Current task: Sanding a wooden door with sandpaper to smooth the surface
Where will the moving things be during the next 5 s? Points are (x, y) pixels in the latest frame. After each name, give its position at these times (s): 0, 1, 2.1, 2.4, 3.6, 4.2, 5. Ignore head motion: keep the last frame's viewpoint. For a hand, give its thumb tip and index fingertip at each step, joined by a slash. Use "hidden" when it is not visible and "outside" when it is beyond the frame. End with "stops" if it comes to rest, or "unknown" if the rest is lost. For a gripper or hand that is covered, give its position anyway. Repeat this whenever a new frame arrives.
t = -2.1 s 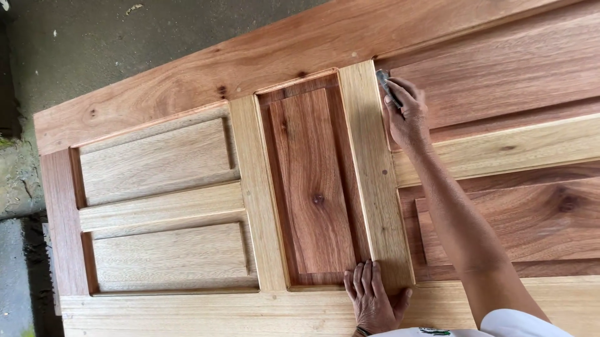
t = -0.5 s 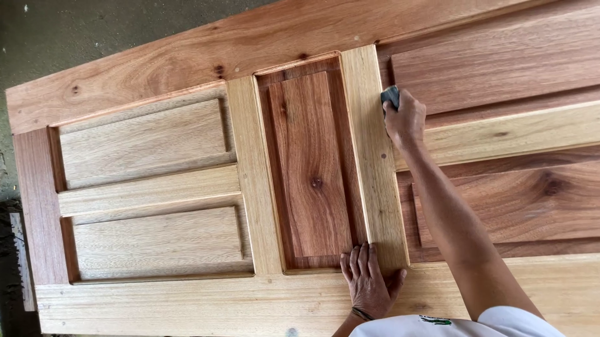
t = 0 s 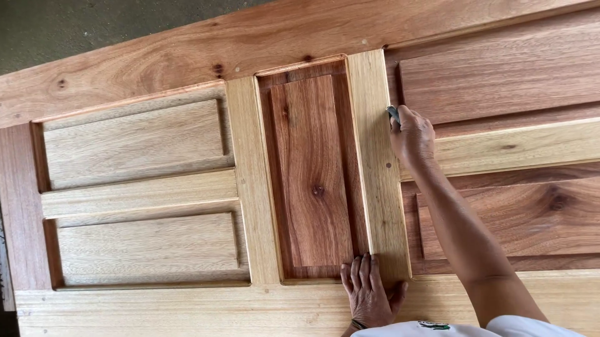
dark sandpaper block: (394, 115) (399, 134) (394, 295) (381, 211) (365, 95) (362, 299) outside
left hand: (407, 283)/(374, 257) (403, 283)/(370, 257) (301, 277)/(294, 262) (271, 260)/(248, 245) (275, 264)/(249, 248) (274, 264)/(247, 248) (466, 315)/(442, 291)
right hand: (394, 113)/(394, 112) (395, 135)/(402, 139) (386, 305)/(381, 289) (368, 222)/(363, 206) (363, 109)/(350, 91) (352, 309)/(344, 295) outside

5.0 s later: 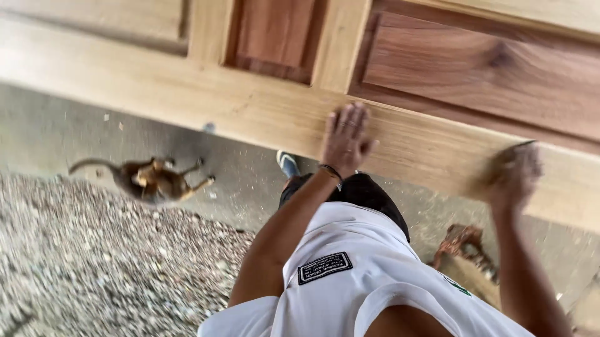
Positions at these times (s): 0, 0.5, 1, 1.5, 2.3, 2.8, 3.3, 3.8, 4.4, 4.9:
dark sandpaper block: (516, 154) (334, 108) (298, 101) (330, 113) (290, 103) (341, 118) (295, 111) (437, 138) (324, 106) (488, 146)
left hand: (377, 142)/(367, 111) (237, 105)/(211, 100) (186, 104)/(167, 125) (185, 105)/(167, 123) (186, 106)/(167, 123) (185, 101)/(163, 121) stops
right hand: (508, 162)/(519, 146) (340, 121)/(315, 112) (303, 112)/(285, 105) (332, 123)/(317, 116) (293, 111)/(276, 107) (340, 129)/(323, 124) (295, 131)/(276, 119) (428, 150)/(423, 137) (329, 121)/(314, 109) (475, 147)/(479, 143)

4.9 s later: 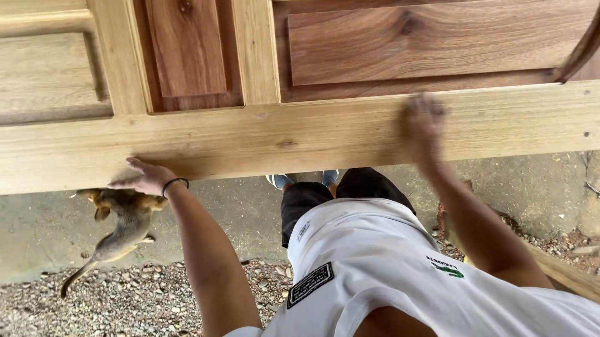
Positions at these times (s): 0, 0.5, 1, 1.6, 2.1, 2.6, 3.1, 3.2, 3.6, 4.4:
dark sandpaper block: (424, 109) (427, 88) (334, 94) (402, 96) (246, 135) (205, 141) (317, 156) (328, 157) (124, 161) (132, 166)
left hand: (125, 160)/(106, 189) (124, 162)/(105, 189) (121, 159)/(103, 186) (118, 161)/(101, 189) (117, 166)/(102, 193) (114, 172)/(114, 193) (106, 183)/(112, 197) (102, 186)/(108, 198) (107, 188)/(112, 195) (40, 189)/(56, 197)
right hand: (413, 114)/(415, 108) (432, 99)/(424, 87) (333, 111)/(328, 103) (396, 99)/(388, 96) (244, 152)/(231, 154) (208, 157)/(191, 158) (308, 165)/(302, 150) (335, 169)/(319, 160) (139, 171)/(120, 166) (157, 178)/(126, 180)

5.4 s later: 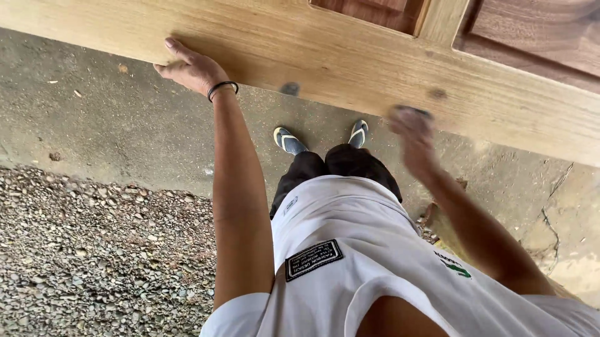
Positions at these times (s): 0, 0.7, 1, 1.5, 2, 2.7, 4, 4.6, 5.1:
dark sandpaper block: (412, 115) (417, 101) (519, 127) (450, 110) (446, 107) (462, 88) (369, 42) (254, 3) outside
left hand: (167, 41)/(155, 66) (171, 35)/(160, 61) (170, 36)/(160, 60) (162, 44)/(135, 66) (433, 98)/(439, 69) (415, 88)/(418, 55) outside outside outside
right hand: (396, 128)/(383, 120) (402, 113)/(397, 101) (507, 119)/(504, 122) (443, 119)/(439, 108) (436, 128)/(449, 99) (456, 99)/(463, 82) (361, 52)/(354, 32) (252, 21)/(240, 3) outside

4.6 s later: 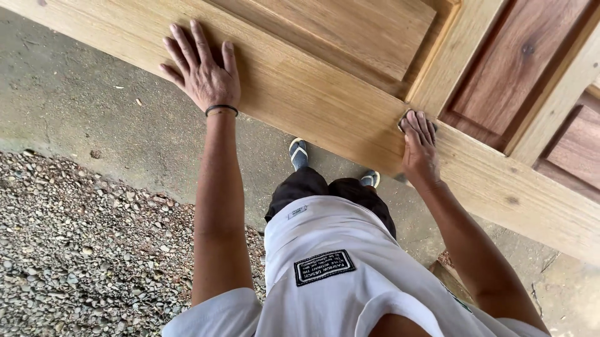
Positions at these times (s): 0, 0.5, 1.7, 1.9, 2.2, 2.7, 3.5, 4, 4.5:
dark sandpaper block: (415, 123) (364, 88) (286, 74) (398, 140) (381, 129) (455, 165) (482, 186) (429, 155) (321, 108)
left hand: (228, 42)/(192, 22) (227, 44)/(191, 24) (230, 44)/(194, 24) (229, 44)/(193, 24) (229, 43)/(193, 24) (260, 55)/(221, 38) (382, 119)/(383, 88) (286, 99)/(247, 86) (269, 101)/(225, 99)
right hand: (409, 133)/(402, 118) (359, 99)/(348, 82) (295, 94)/(270, 76) (382, 150)/(376, 137) (370, 140)/(360, 125) (439, 174)/(435, 159) (464, 188)/(461, 181) (413, 163)/(405, 152) (317, 122)/(298, 114)

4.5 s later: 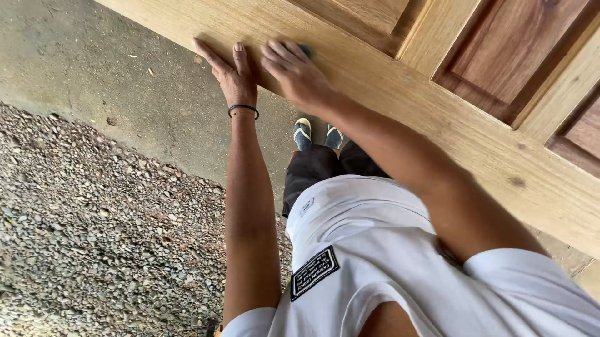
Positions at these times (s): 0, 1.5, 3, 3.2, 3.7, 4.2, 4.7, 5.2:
dark sandpaper block: (292, 55) (365, 111) (234, 55) (325, 91) (263, 49) (241, 33) (343, 73) (378, 92)
left hand: (235, 44)/(192, 41) (374, 134)/(357, 91) (256, 60)/(239, 35) (348, 103)/(332, 75) (293, 56)/(270, 32) (268, 36)/(243, 15) (346, 89)/(359, 69) (392, 106)/(394, 80)
right hand: (288, 72)/(266, 60) (382, 96)/(378, 95) (452, 104)/(455, 90) (452, 105)/(455, 91) (454, 104)/(456, 91) stops

